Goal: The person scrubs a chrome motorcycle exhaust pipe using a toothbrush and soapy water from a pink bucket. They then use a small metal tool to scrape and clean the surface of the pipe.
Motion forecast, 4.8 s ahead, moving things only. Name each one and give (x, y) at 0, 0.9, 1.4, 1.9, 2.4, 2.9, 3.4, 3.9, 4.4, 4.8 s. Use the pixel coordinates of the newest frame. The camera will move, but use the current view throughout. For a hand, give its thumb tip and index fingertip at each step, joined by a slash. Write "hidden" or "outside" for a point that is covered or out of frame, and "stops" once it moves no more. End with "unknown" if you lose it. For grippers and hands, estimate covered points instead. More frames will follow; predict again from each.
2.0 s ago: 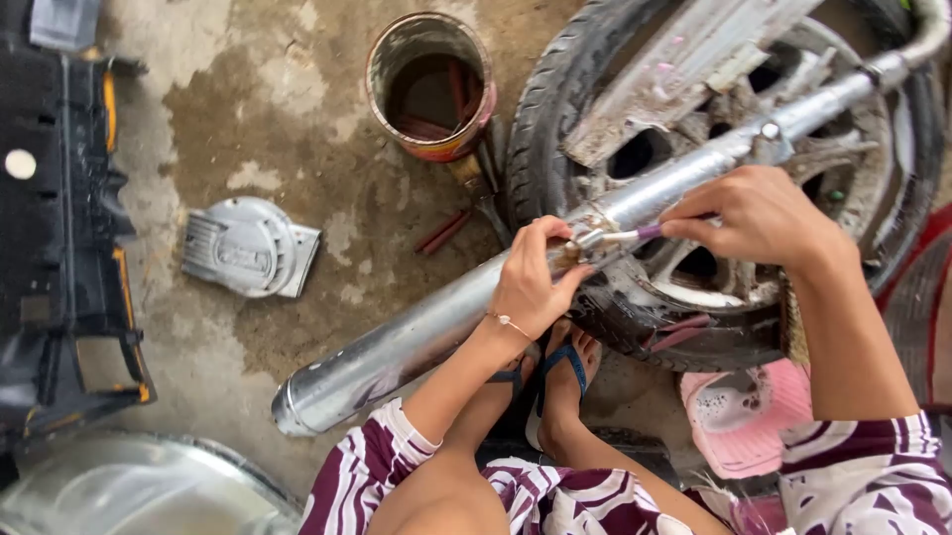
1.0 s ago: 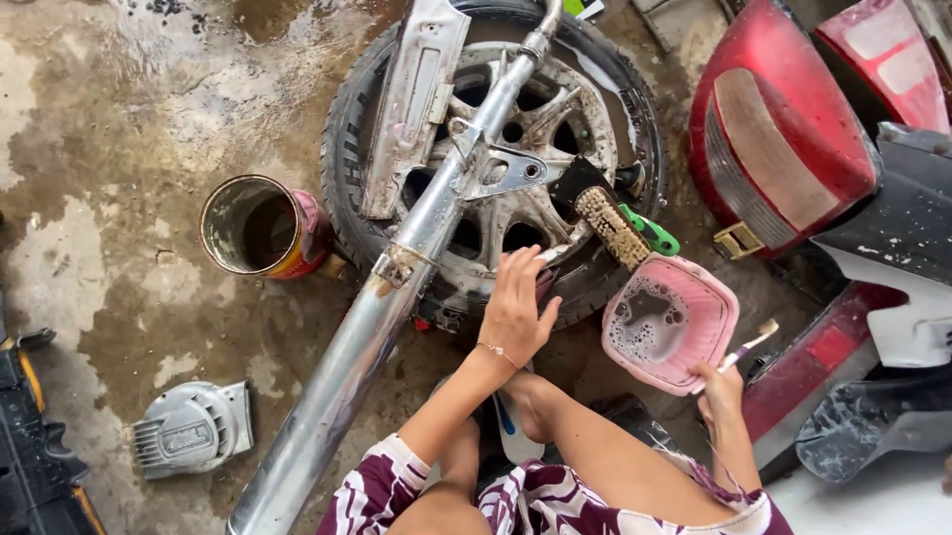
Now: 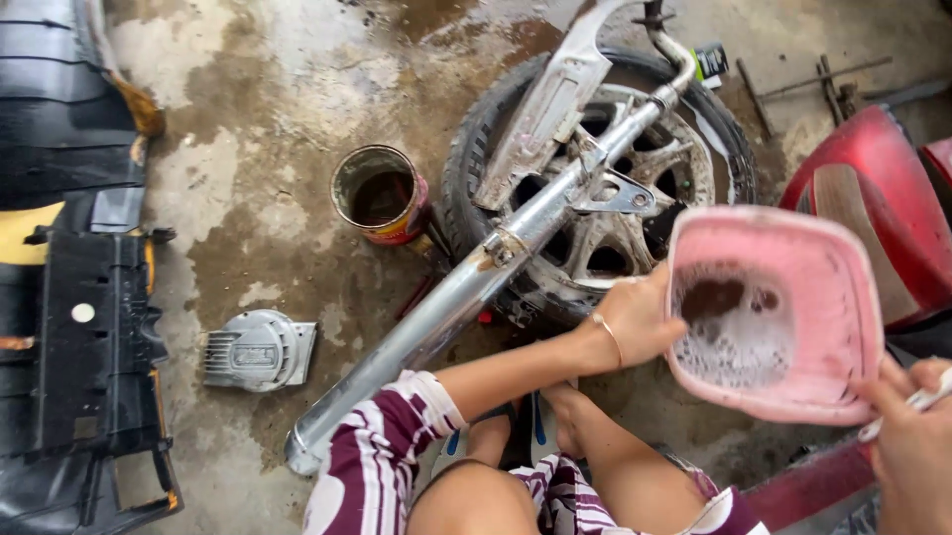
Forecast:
pink plastic bucket: (773, 314) (505, 103) (501, 109) stops
purple and white toothbrush: (915, 404) (601, 38) (543, 111) (550, 132) (556, 212) (525, 220) (556, 221) (543, 223) (528, 225) (559, 210)
left hand: (672, 323)/(684, 267) (473, 153)/(446, 120) (472, 160)/(446, 128) (452, 223)/(456, 209) (494, 290)/(469, 253) (494, 297)/(471, 257) stops
right hand: (854, 380)/(916, 381) (575, 119)/(594, 82) (571, 114)/(554, 107) (562, 129)/(568, 110) (567, 206)/(566, 201) (528, 211)/(537, 220) (559, 212)/(562, 214) (546, 217)/(554, 217) (531, 218)/(535, 220) (564, 202)/(572, 203)

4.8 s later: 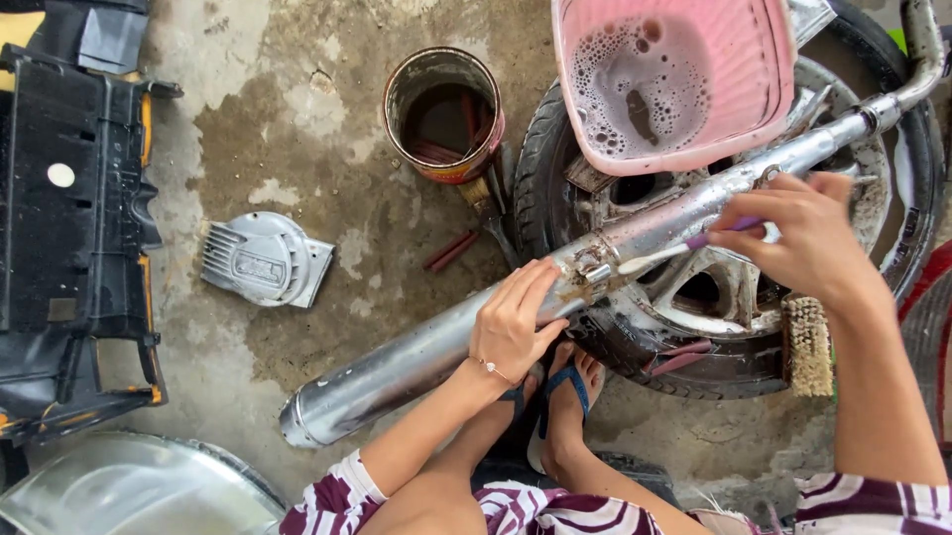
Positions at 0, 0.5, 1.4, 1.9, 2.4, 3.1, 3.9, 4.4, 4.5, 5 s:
purple and white toothbrush: (695, 242) (725, 69) (650, 262) (654, 259) (651, 265) (637, 276) (652, 266) stops
right hand: (709, 239)/(715, 237) (756, 66)/(762, 75) (659, 262)/(668, 257) (665, 256)/(677, 257) (664, 263)/(673, 259) (649, 275)/(653, 272) (665, 264)/(668, 256) (663, 261)/(674, 258) (677, 253)/(687, 252) (675, 265)/(690, 261)

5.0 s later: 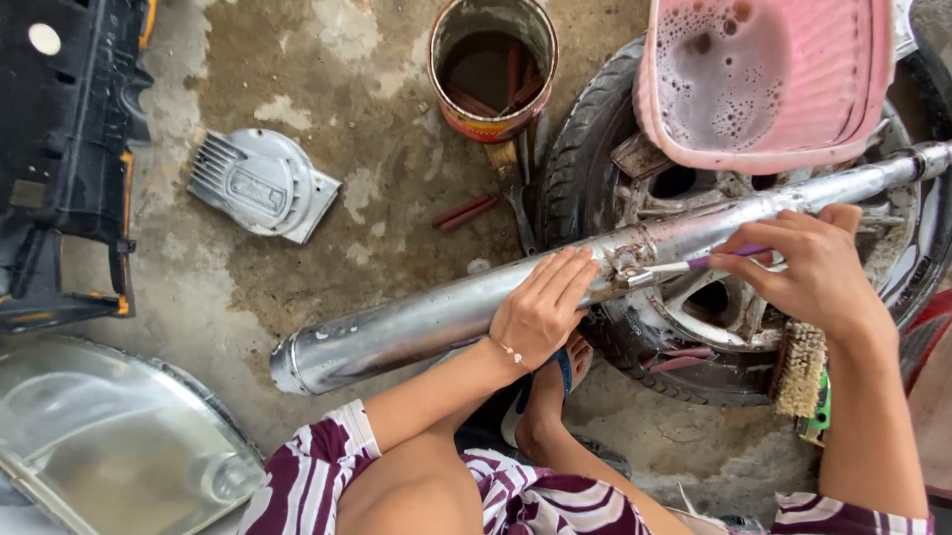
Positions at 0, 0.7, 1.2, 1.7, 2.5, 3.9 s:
purple and white toothbrush: (696, 263) (709, 261) (692, 266) (837, 128) (763, 276) (774, 274)
right hand: (714, 267)/(727, 266) (728, 262)/(735, 264) (707, 267)/(707, 262) (847, 130)/(882, 128) (779, 285)/(791, 280) (794, 284)/(805, 278)

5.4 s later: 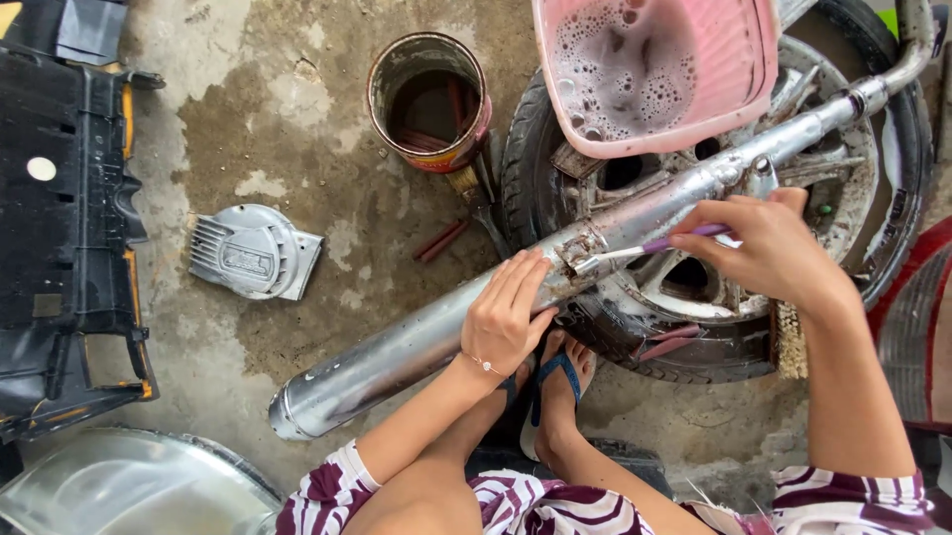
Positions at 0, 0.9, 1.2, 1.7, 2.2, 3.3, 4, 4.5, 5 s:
purple and white toothbrush: (654, 245) (653, 237) (645, 242) (633, 245) (633, 245) (732, 28) (663, 73) (668, 79) (674, 248)
right hand: (675, 245)/(676, 247) (671, 235)/(674, 230) (660, 242)/(668, 239) (649, 243)/(654, 243) (649, 242)/(656, 245) (774, 18)/(769, 43) (699, 58)/(692, 71) (691, 70)/(699, 81) (698, 252)/(699, 252)

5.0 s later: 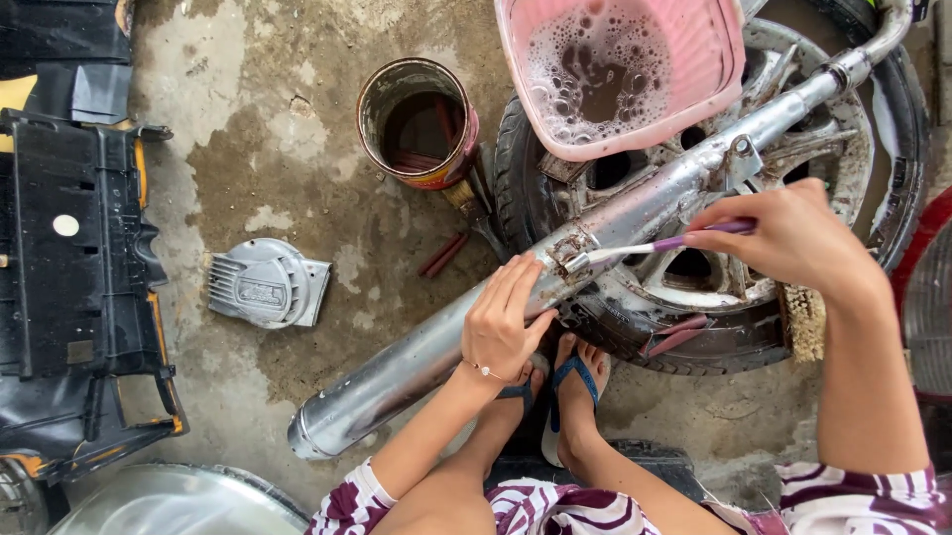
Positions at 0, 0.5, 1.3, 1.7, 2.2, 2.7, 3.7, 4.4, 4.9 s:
purple and white toothbrush: (666, 244) (624, 245) (632, 233) (619, 241) (641, 241) (726, 23) (627, 244) (640, 230) (616, 245)
right hand: (690, 245)/(693, 245) (636, 239)/(639, 240) (645, 223)/(650, 230) (630, 235)/(643, 242) (658, 237)/(666, 240) (750, 15)/(776, 21) (637, 240)/(655, 244) (651, 226)/(667, 221) (623, 243)/(637, 235)

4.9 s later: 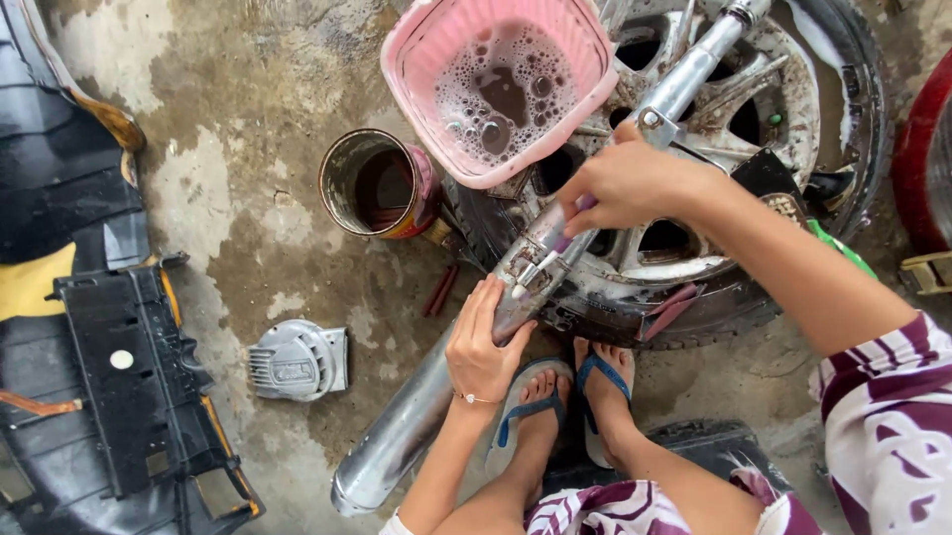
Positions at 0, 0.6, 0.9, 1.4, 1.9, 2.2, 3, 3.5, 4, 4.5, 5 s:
purple and white toothbrush: (561, 244) (642, 152) (552, 24) (629, 161) (556, 245) (567, 235) (558, 246) (572, 226) (576, 219) (638, 166) (519, 113)
right hand: (564, 241)/(579, 229) (666, 139)/(681, 128) outside (656, 158)/(666, 132) (554, 248)/(576, 237) (560, 246)/(594, 231) (557, 247)/(589, 233) (575, 220)/(600, 210) (577, 213)/(603, 203) (647, 166)/(676, 148) (537, 91)/(555, 107)

